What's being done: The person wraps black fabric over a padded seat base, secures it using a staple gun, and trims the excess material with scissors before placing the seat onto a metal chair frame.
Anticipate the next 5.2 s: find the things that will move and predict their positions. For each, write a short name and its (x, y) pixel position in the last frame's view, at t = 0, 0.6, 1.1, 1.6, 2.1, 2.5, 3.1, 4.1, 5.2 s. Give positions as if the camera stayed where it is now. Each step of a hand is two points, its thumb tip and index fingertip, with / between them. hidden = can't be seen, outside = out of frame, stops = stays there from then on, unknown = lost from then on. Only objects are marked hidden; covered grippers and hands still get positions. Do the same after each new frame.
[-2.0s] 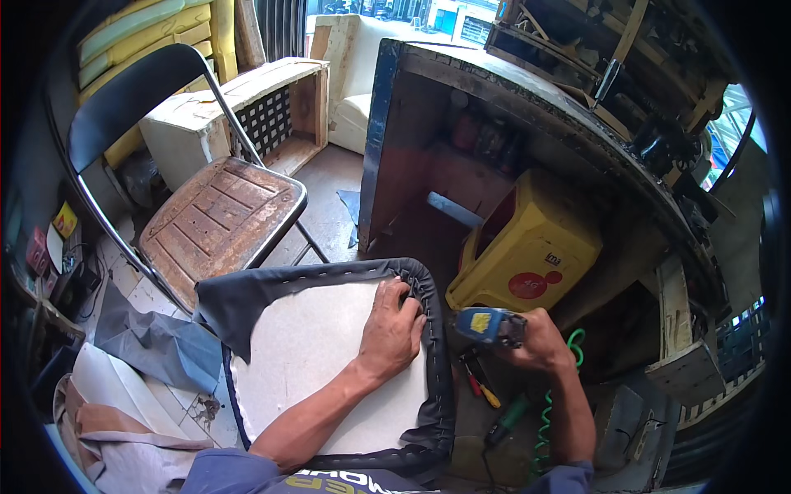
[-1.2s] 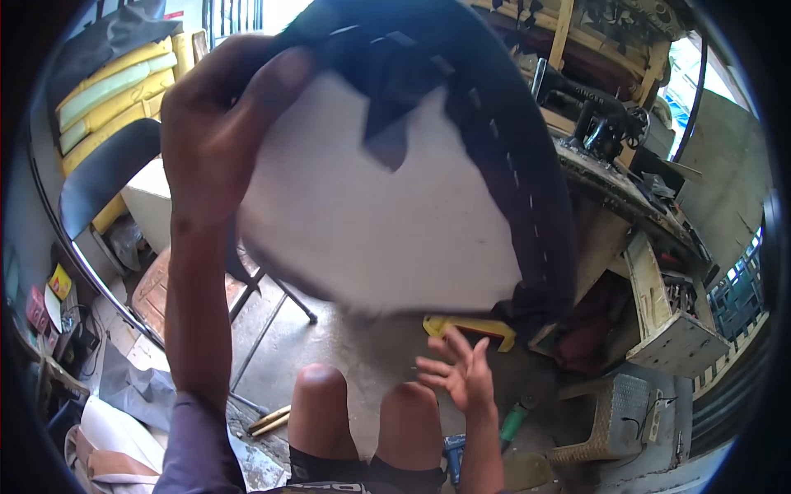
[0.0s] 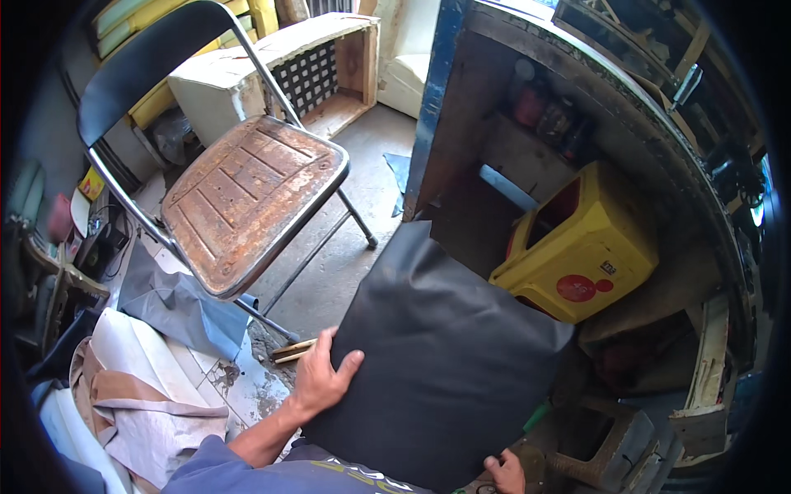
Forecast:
padded seat with black fabric cover: (433, 368) (426, 362) (440, 375) (429, 370) (426, 380) (432, 371) (428, 391) (558, 340) (428, 349)
blue pneumatic staple gun: (488, 443) (488, 443) (488, 443) (488, 443) (488, 443) (488, 443) (488, 443) (488, 443) (570, 412)
left hand: (362, 356)/(338, 329) (396, 215)/(379, 193) (447, 315)/(449, 290) (460, 287)/(438, 282) (481, 329)/(453, 311) (486, 287)/(444, 296) (490, 326)/(451, 345) (521, 442)/(580, 318) (496, 418)/(511, 377)
right hand: (485, 456)/(493, 440) (511, 419)/(522, 411) (509, 334)/(530, 296) (518, 317)/(523, 315) (483, 303)/(492, 306) (335, 448)/(320, 414) (510, 344)/(521, 363) (439, 378)/(494, 326) (551, 422)/(559, 408)

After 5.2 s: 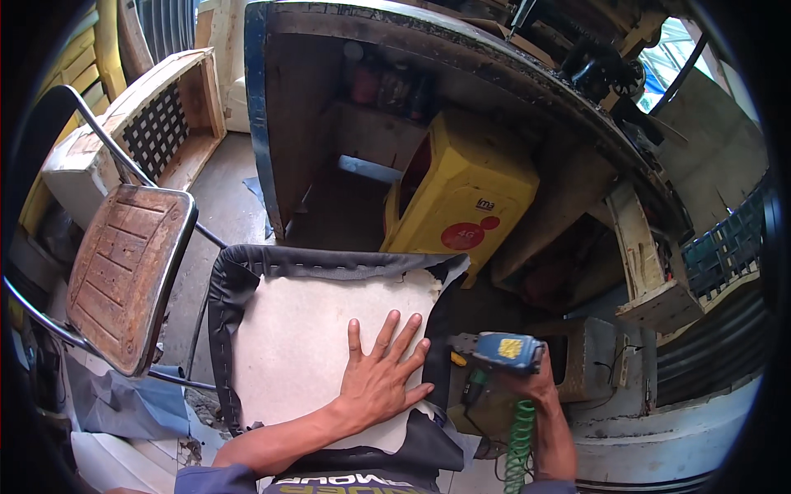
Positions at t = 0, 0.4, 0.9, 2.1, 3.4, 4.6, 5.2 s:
padded seat with black fabric cover: (331, 352) (329, 350) hidden (338, 369) (310, 374) stops
blue pneumatic staple gun: (507, 352) (485, 367) (476, 404) (465, 440) (473, 373) (473, 374) (472, 387)
right hand: (493, 369)/(494, 353) (486, 385)/(484, 357) (488, 415)/(479, 387) (471, 451)/(462, 431) (489, 381)/(476, 350) (478, 390)/(480, 363) (474, 401)/(474, 368)

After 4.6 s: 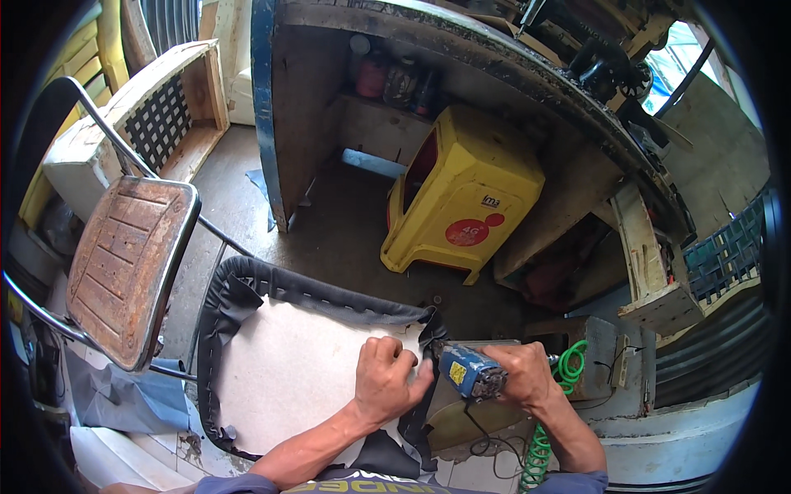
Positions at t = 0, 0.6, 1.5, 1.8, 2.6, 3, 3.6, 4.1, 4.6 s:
padded seat with black fabric cover: (315, 368) (314, 369) (318, 366) (336, 358) (324, 331) (316, 327) (316, 325) (307, 325) (315, 326)
blue pneumatic staple gun: (475, 370) (468, 376) (484, 391) (523, 320) (511, 363) (528, 386) (521, 385) (501, 397) (521, 381)
left hand: (427, 365)/(417, 357) (422, 363)/(418, 359) (409, 346)/(408, 319) (445, 334)/(442, 305) (448, 387)/(453, 379) (433, 379)/(436, 374) (432, 382)/(435, 372) (427, 378)/(427, 367) (428, 371)/(439, 358)
right hand: (479, 386)/(482, 360) (475, 397)/(475, 364) (481, 406)/(487, 381) (483, 347)/(487, 329) (462, 402)/(470, 387) (487, 413)/(490, 382) (485, 408)/(482, 378) (483, 414)/(471, 385) (495, 392)/(490, 362)

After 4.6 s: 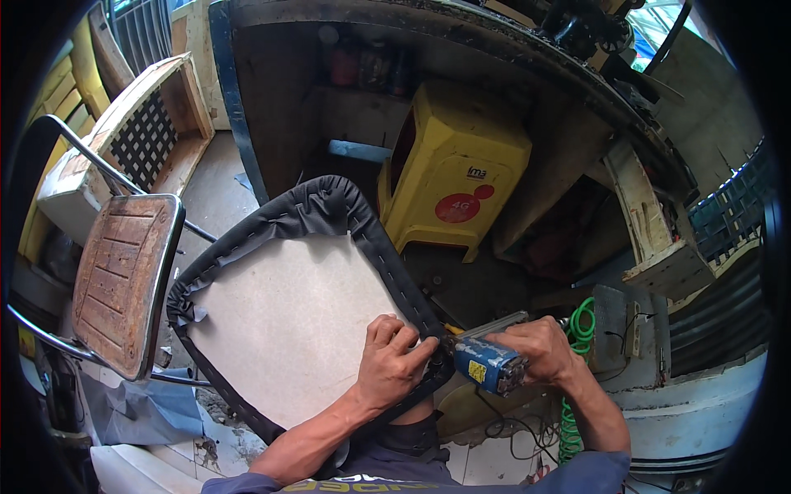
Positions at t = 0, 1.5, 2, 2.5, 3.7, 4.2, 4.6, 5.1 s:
padded seat with black fabric cover: (304, 319) (321, 314) (322, 359) (315, 357) (311, 349) stops
blue pneumatic staple gun: (488, 363) (457, 382) (481, 401) (481, 401) (481, 401) (446, 396) (481, 374) (473, 393)
left hand: (424, 355)/(434, 340) (426, 265)/(414, 235) (285, 255)/(249, 240) (438, 435)/(443, 428) (429, 381)/(448, 361) (430, 389)/(429, 371) (422, 384)/(416, 372) (422, 381)/(418, 371)
right hand: (496, 372)/(488, 341) (440, 393)/(451, 385) (472, 354)/(477, 336) (477, 358)/(496, 334) (426, 393)/(430, 384) (430, 412)/(451, 394) (468, 395)/(472, 395) (480, 401)/(474, 370)

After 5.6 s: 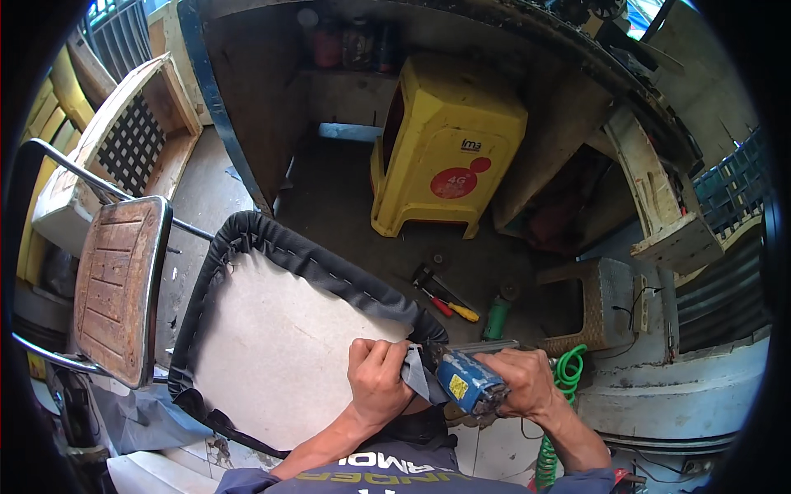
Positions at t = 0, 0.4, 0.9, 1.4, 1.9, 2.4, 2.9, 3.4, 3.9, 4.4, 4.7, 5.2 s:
blue pneumatic staple gun: (471, 380) (465, 389) (457, 403) (446, 422) (526, 367) (471, 370) (463, 356) (457, 358) (460, 358) (472, 374) stops
left hand: (413, 352)/(408, 346) (412, 349)/(400, 342) (414, 350)/(399, 340) (414, 350)/(402, 339) (442, 344)/(420, 350) (429, 370)/(417, 383) (420, 363)/(412, 369) (421, 360)/(412, 365) stops
right hand: (483, 395)/(478, 361) (464, 406)/(468, 369) (450, 420)/(462, 386) (446, 436)/(452, 399) (514, 380)/(517, 348) (489, 344)/(467, 326) (494, 349)/(466, 326) (491, 349)/(468, 326) (497, 353)/(471, 330) (498, 367)/(480, 347) (492, 363)/(478, 347) (493, 357)/(477, 346)

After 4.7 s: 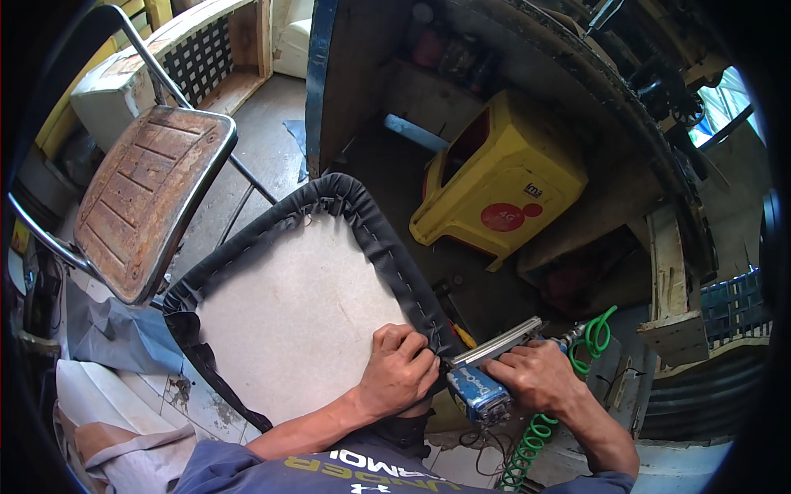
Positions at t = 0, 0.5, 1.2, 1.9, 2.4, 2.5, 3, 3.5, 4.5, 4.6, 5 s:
padded seat with black fabric cover: (307, 309) (308, 312) (309, 314) (312, 313) (310, 315) (312, 315) (319, 318) (340, 325) (330, 318) (328, 317) (318, 318)
blue pneumatic staple gun: (481, 389) (486, 389) (501, 389) (505, 381) (509, 368) (513, 365) (461, 379) (424, 400) (448, 408) stops
yellow-handled screwdriver: (462, 333) (462, 333) (462, 333) (462, 333) (462, 333) (462, 333) (462, 333) (462, 333) (493, 344) (498, 355) (526, 355)
left hand: (435, 363)/(426, 361) (437, 366)/(429, 363) (435, 363)/(427, 361) (438, 367)/(430, 364) (437, 367)/(428, 366) (437, 368)/(429, 366) (432, 366)/(449, 354) (434, 374)/(443, 364) (430, 327)/(447, 309) stops
right hand: (498, 387)/(492, 368) (502, 381)/(492, 367) (509, 399)/(502, 366) (518, 389)/(510, 356) (517, 369)/(519, 347) (513, 368)/(519, 345) (450, 390)/(462, 384) (419, 400)/(429, 401) (489, 352)/(484, 340) (493, 359)/(489, 347) (496, 361)/(489, 345)

